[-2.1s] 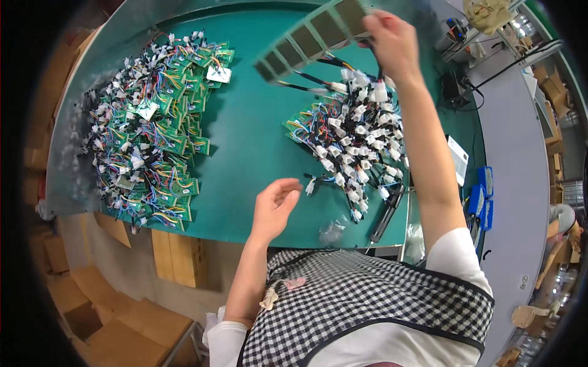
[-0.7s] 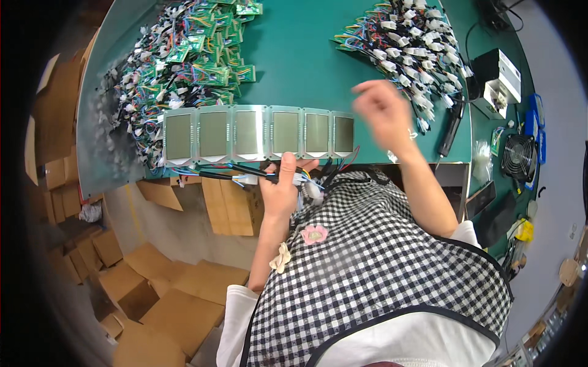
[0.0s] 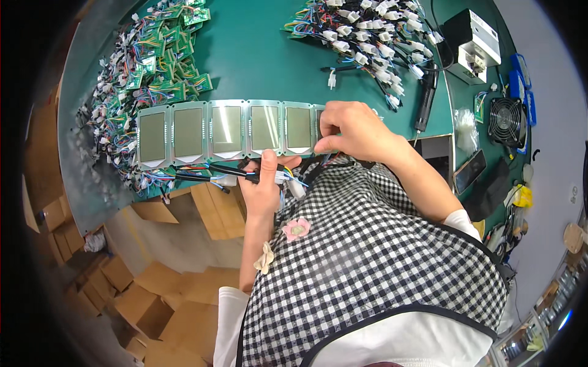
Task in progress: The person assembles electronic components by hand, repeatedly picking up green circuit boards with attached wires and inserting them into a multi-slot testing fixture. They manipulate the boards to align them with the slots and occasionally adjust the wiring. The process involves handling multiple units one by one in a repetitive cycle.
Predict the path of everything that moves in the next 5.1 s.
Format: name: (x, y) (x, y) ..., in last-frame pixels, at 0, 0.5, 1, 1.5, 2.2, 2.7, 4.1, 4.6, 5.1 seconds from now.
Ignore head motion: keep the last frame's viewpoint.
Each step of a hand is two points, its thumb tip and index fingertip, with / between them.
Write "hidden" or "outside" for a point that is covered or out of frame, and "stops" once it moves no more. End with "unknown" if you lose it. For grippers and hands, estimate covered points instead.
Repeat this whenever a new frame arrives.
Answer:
green circuit board strip with six LCD screens and wires: (246, 129) (245, 130) (245, 131) (255, 128) (255, 130) (246, 118) (280, 122) (297, 124) (299, 122)
left hand: (266, 149)/(280, 151) (281, 153)/(280, 146) (302, 157)/(300, 150) (305, 156)/(303, 154) (297, 154)/(299, 157) (321, 155)/(314, 149) (323, 156)/(319, 160) (324, 158)/(317, 156) (323, 155)/(312, 155)
right hand: (321, 148)/(333, 133) (362, 124)/(367, 118) (292, 144)/(301, 135) (325, 131)/(336, 117) (370, 121)/(373, 120) (239, 154)/(261, 123) (232, 109)/(258, 101) (240, 111)/(273, 95) (262, 124)/(276, 95)

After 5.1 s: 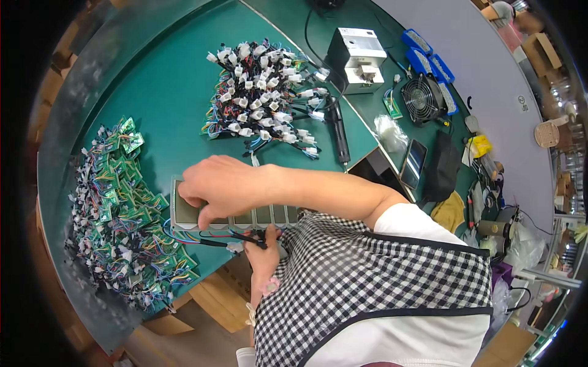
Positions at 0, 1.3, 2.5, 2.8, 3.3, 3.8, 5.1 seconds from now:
green circuit board strip with six LCD screens and wires: (237, 211) (184, 209) (266, 200) (234, 206) (201, 226) (185, 233) (156, 265)
left hand: (271, 226)/(264, 229) (222, 230)/(215, 222) (254, 249)/(241, 229) (231, 245)/(218, 239) (199, 255)/(191, 250) (188, 256)/(179, 252) (162, 265)/(158, 267)
right hand: (207, 227)/(206, 203) (288, 165)/(279, 184) (277, 146)/(265, 139) (239, 125)/(236, 117) (202, 176)/(197, 170) (176, 206)/(166, 192) (156, 261)/(140, 256)

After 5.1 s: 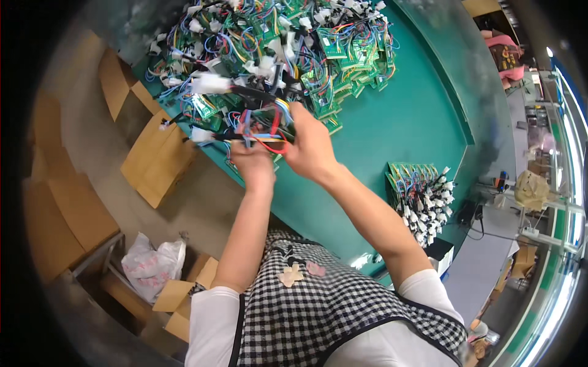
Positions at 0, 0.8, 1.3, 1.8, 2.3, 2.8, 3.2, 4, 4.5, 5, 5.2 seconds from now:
left hand: (261, 132)/(252, 120) (253, 116)/(233, 99) (228, 122)/(207, 110) (332, 184)/(323, 168) (332, 191)/(324, 176) (302, 187)/(292, 175) (334, 201)/(314, 176) (312, 189)/(299, 171) unknown
right hand: (284, 138)/(286, 107) (335, 171)/(345, 155) (408, 231)/(411, 225) (472, 258)/(472, 258) (469, 232)/(463, 232) (468, 228)/(461, 224) (466, 227)/(464, 223) (459, 235)/(455, 233) (462, 230)/(460, 226) (470, 249)/(469, 250) (471, 257)/(470, 255)

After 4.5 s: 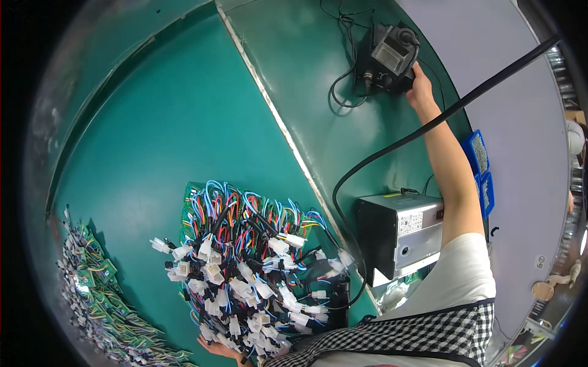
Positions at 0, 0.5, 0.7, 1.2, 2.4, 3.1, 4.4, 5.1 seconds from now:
green circuit board strip with six LCD screens and wires: hidden hidden (192, 261) (186, 252) outside outside stops
right hand: (414, 61)/(402, 60) (463, 85)/(462, 81) (479, 180)/(472, 168) (311, 363)/(310, 360) outside outside outside outside

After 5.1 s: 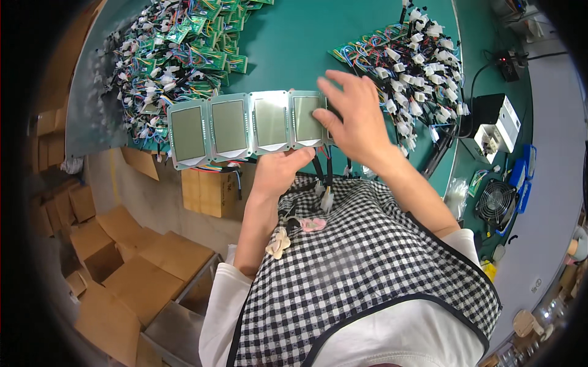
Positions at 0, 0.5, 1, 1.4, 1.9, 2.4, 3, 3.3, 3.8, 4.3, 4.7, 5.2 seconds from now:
green circuit board strip with six LCD screens and wires: (262, 123) (263, 124) (283, 115) (285, 118) (282, 117) (279, 118) (267, 117) (258, 114) (274, 115) (282, 115) (279, 120) (278, 120)
left hand: (308, 148)/(310, 133) (308, 146)/(309, 129) (294, 144)/(298, 112) (293, 146)/(296, 115) (294, 144)/(296, 109) (294, 145)/(297, 113) (292, 129)/(290, 100) (260, 110)/(267, 90) (280, 112)/(285, 92) (299, 121)/(290, 93) (298, 124)/(286, 94) (293, 127)/(285, 105)
right hand: (320, 114)/(323, 89) (325, 114)/(325, 95) (330, 104)/(330, 99) (330, 110)/(329, 105) (328, 109)/(327, 103) (327, 109)/(328, 104) (305, 116)/(325, 104) (362, 119)/(365, 98) (332, 132)/(332, 125) (363, 132)/(379, 105) (341, 124)/(340, 112) (330, 143)/(345, 129)

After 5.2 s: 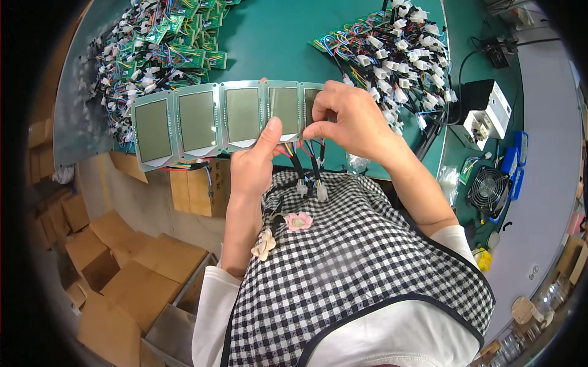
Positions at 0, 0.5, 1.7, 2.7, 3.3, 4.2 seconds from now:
green circuit board strip with six LCD screens and wires: (254, 114) (251, 113) (258, 110) (263, 109) (272, 109) (244, 112)
left hand: (270, 121)/(263, 98) (263, 118)/(268, 95) (266, 114)/(277, 100) (312, 140)/(311, 134) (317, 139)/(314, 126) (284, 123)/(284, 115)
right hand: (310, 134)/(326, 119) (325, 139)/(337, 123) (337, 141)/(354, 126) (271, 143)/(293, 117) (294, 137)/(307, 115) (347, 95)/(349, 90)

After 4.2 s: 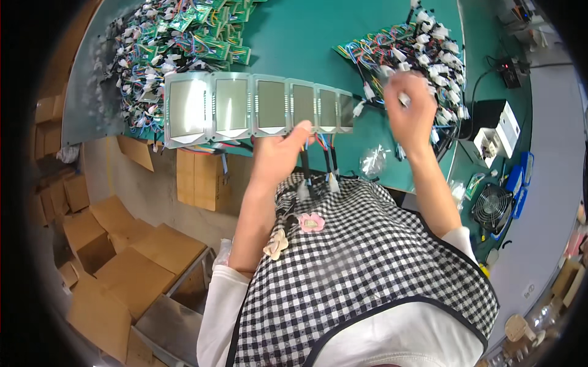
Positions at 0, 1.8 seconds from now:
left hand: (310, 121)/(310, 114) (303, 121)/(308, 129)
right hand: (372, 102)/(375, 99) (376, 150)/(375, 144)

